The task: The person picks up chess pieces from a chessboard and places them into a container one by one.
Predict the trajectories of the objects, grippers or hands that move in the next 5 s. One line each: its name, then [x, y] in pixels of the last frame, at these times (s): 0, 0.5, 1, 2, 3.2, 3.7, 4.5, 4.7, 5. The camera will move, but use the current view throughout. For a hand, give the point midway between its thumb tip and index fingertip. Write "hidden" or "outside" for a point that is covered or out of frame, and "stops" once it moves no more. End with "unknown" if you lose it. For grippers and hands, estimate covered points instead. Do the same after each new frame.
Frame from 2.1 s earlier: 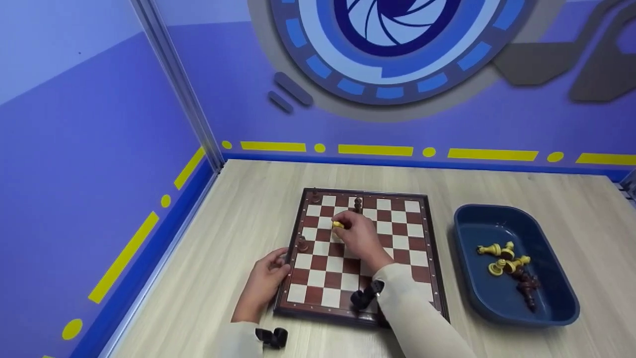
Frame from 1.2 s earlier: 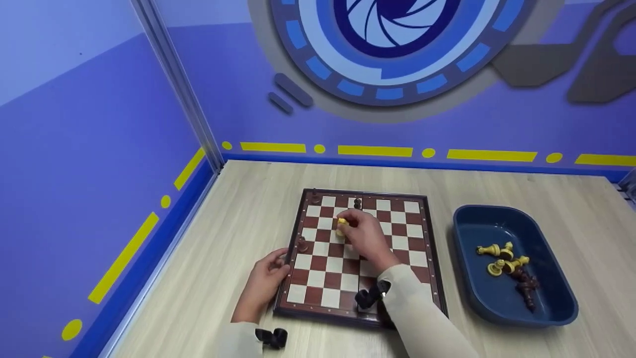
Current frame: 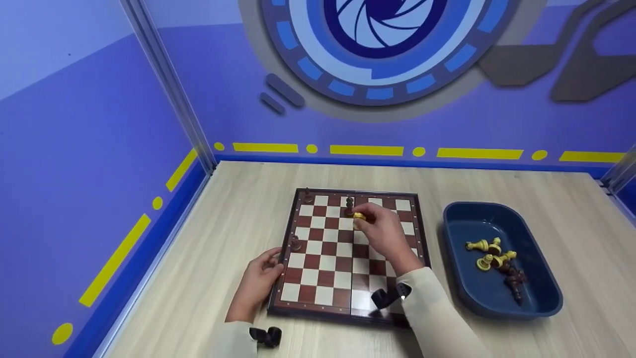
small yellow chess piece: [358, 220] [375, 221] [391, 221] [413, 219] [444, 216] [460, 217] [457, 237] stops
right hand: [356, 220] [373, 220] [390, 220] [413, 218] [445, 214] [461, 215] [465, 214] [461, 215] [452, 216]

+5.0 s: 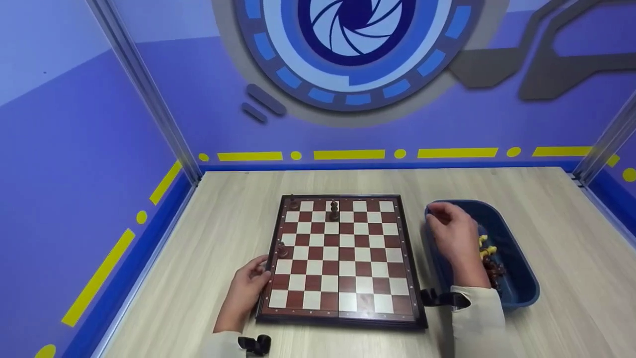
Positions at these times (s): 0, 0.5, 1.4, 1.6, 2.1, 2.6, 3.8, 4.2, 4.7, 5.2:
right hand: [431, 214] [415, 215] [380, 200] [371, 198] [355, 198] [346, 202] [334, 206] [335, 207] [338, 204] [340, 204]

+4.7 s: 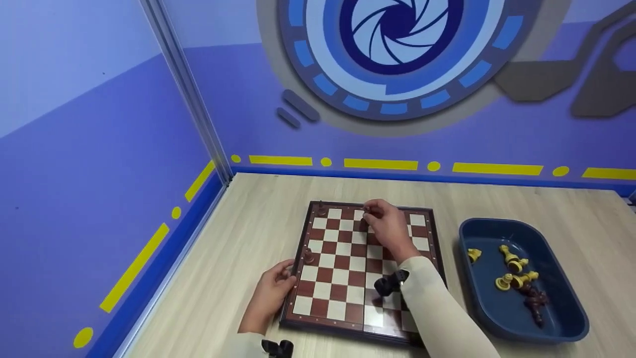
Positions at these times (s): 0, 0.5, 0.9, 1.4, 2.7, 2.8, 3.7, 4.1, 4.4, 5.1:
tall dark brown chess piece: [365, 219] [370, 218] [375, 220] [386, 221] [415, 231] [418, 232] [441, 228] [454, 229] [465, 229] [482, 239]
right hand: [367, 214] [370, 214] [375, 215] [385, 218] [416, 226] [418, 226] [441, 223] [454, 223] [465, 224] [483, 232]

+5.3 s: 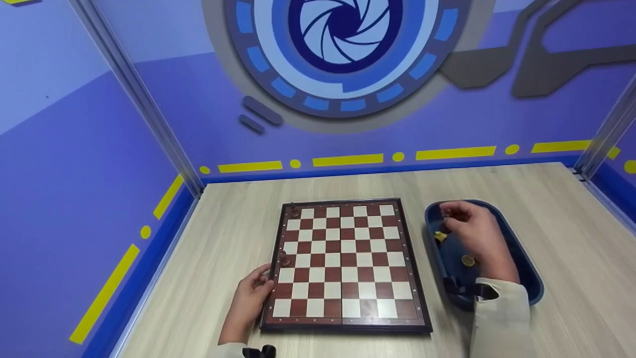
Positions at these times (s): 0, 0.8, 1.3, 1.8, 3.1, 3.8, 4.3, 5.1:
tall dark brown chess piece: [445, 223] [451, 254] stops
right hand: [446, 215] [448, 217] [442, 217] [430, 218] [387, 230] [363, 234] [350, 237] [329, 237]

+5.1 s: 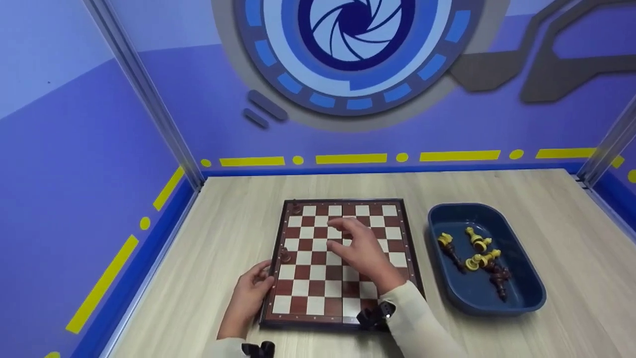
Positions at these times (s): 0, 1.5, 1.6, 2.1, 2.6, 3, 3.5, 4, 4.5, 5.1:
small dark brown chess piece: [285, 256] [285, 256] [285, 256] [285, 253] [284, 254] [287, 251] [298, 246] [309, 244] [323, 242] [345, 240]
right hand: [331, 236] [295, 247] [294, 249] [286, 252] [283, 254] [285, 251] [295, 247] [306, 244] [320, 242] [342, 240]

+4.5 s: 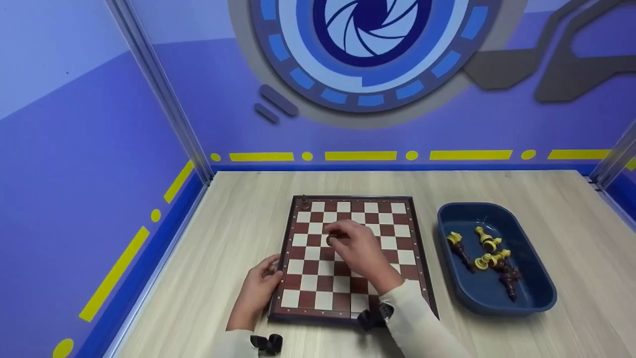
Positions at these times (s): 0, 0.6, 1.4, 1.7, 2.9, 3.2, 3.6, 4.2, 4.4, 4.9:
small dark brown chess piece: [332, 238] [354, 236] [384, 235] [397, 233] [446, 230] [455, 235] [459, 243] hidden hidden hidden
right hand: [330, 237] [352, 236] [385, 233] [397, 231] [448, 226] [457, 228] [461, 231] [456, 232] [453, 232] [432, 223]

